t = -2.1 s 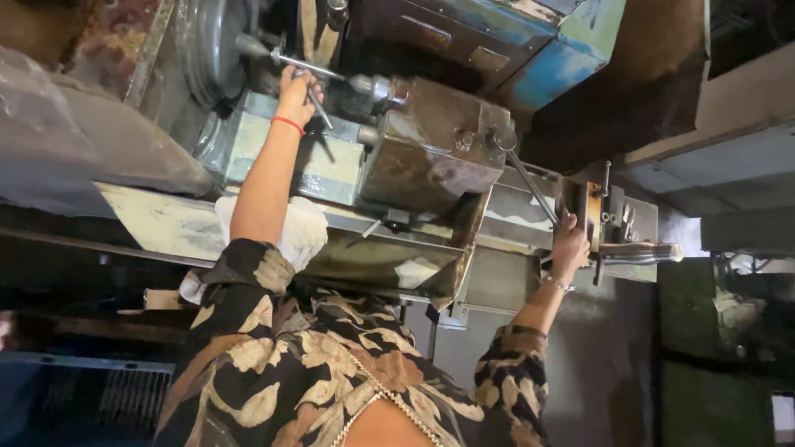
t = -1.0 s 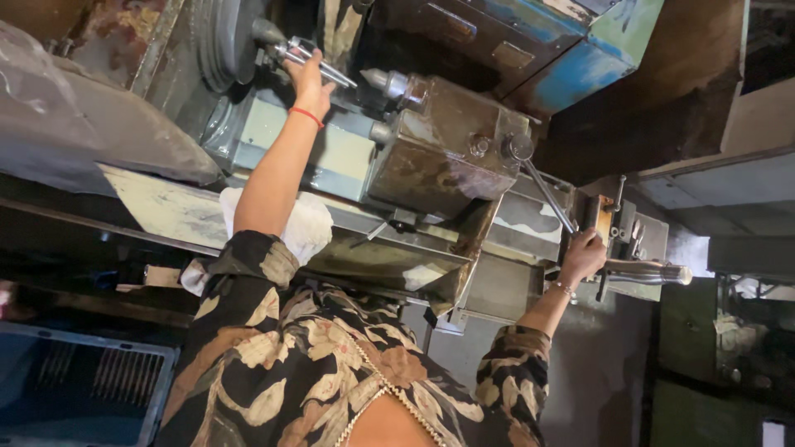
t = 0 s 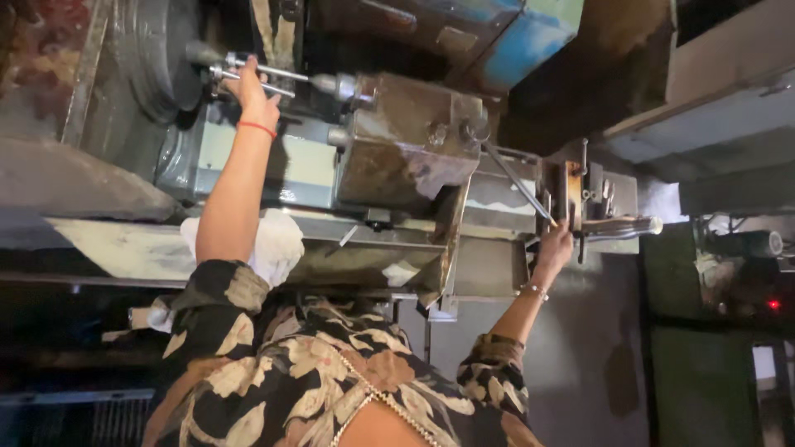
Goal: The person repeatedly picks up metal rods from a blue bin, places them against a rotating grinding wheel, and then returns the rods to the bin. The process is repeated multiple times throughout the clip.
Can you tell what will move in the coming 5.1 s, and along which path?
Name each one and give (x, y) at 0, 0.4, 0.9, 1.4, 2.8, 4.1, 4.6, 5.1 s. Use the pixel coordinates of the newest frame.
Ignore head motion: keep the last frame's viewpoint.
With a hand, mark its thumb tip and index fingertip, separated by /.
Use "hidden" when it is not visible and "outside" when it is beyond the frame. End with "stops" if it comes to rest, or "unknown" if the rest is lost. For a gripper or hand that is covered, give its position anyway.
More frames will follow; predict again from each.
steel rod: (257, 83) (253, 135) (169, 281) (181, 299) (284, 346) (170, 351) (166, 371) (177, 379)
ring-shaped metal drive clamp: (217, 73) (216, 89) (139, 258) (173, 285) (307, 336) (118, 366) (169, 360) (183, 371)
small metal key tool: (349, 233) (349, 233) (349, 233) (352, 230) (331, 395) hidden (376, 248) (357, 283)
left hand: (250, 40)/(234, 43) (240, 100)/(244, 115) (170, 247)/(165, 259) (157, 272)/(181, 291) (282, 332)/(285, 320) (95, 346)/(104, 351) (193, 346)/(173, 363) (192, 346)/(195, 372)
right hand: (563, 212)/(553, 226) (458, 306)/(448, 314) (462, 244)/(466, 244) (364, 197)/(368, 202) (330, 316)/(334, 314) (359, 276)/(352, 283) (394, 168)/(403, 167) (229, 346)/(226, 350)

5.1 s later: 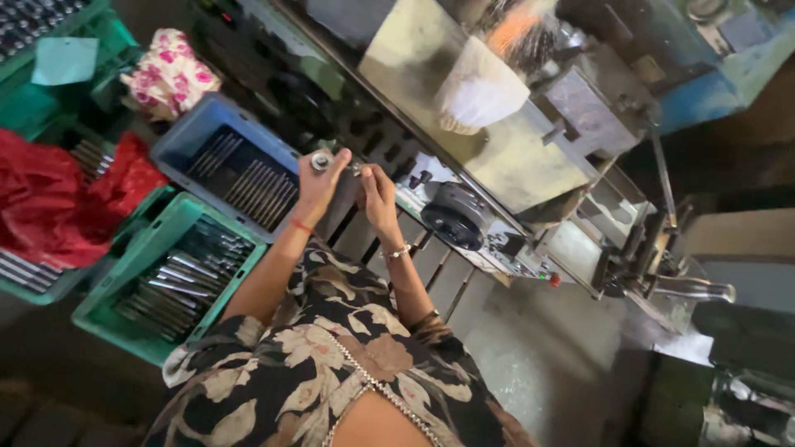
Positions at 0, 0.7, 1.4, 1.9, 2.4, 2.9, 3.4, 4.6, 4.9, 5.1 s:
steel rod: (320, 165) (273, 173) (300, 165) (286, 200) hidden hidden hidden hidden hidden hidden
steel rod: hidden hidden hidden hidden hidden hidden (277, 203) (461, 202) (476, 174) (476, 157)
ring-shaped metal drive clamp: (328, 163) (281, 170) (309, 155) (381, 179) (382, 226) (368, 223) (376, 212) (464, 215) (478, 181) (480, 165)
left hand: (344, 150)/(330, 172) (299, 149)/(290, 173) (318, 167)/(313, 169) (300, 201)/(299, 190) (219, 268)/(224, 258) (213, 254)/(215, 256) (255, 201)/(261, 188) (464, 218)/(469, 200) (489, 187)/(483, 181) (491, 170)/(485, 168)
right hand: (368, 166)/(358, 172) (320, 163)/(310, 165) (327, 157)/(327, 151) (397, 200)/(400, 191) (391, 241)/(393, 235) (379, 238)/(381, 233) (390, 228)/(391, 223) (480, 227)/(466, 236) (488, 204)/(490, 206) (493, 193)/(499, 190)

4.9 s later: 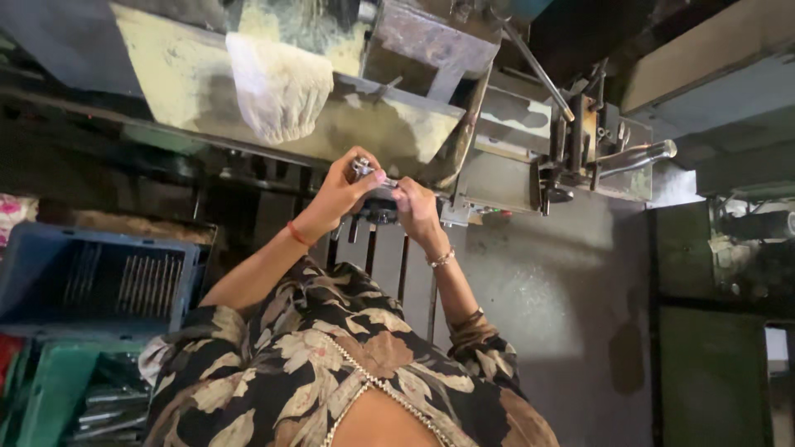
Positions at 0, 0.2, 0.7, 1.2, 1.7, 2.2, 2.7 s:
steel rod: (361, 169) (352, 152) (335, 140) (338, 116) (352, 113) (363, 100) (317, 11)
ring-shaped metal drive clamp: (370, 173) (362, 156) (346, 145) (349, 122) (361, 114) (395, 60) outside
long steel tailstock lever: (539, 72) (539, 72) (539, 72) (539, 72) (539, 72) (539, 72) (532, 94)
left hand: (381, 175)/(373, 171) (375, 158)/(368, 157) (364, 148)/(352, 141) (365, 129)/(360, 125) (379, 119)/(369, 119) (407, 53)/(403, 58) outside
right hand: (394, 189)/(398, 189) (392, 177)/(395, 171) (369, 169)/(380, 164) (365, 162)/(367, 166) (381, 153)/(380, 165) (450, 110)/(450, 116) (566, 113)/(562, 135)

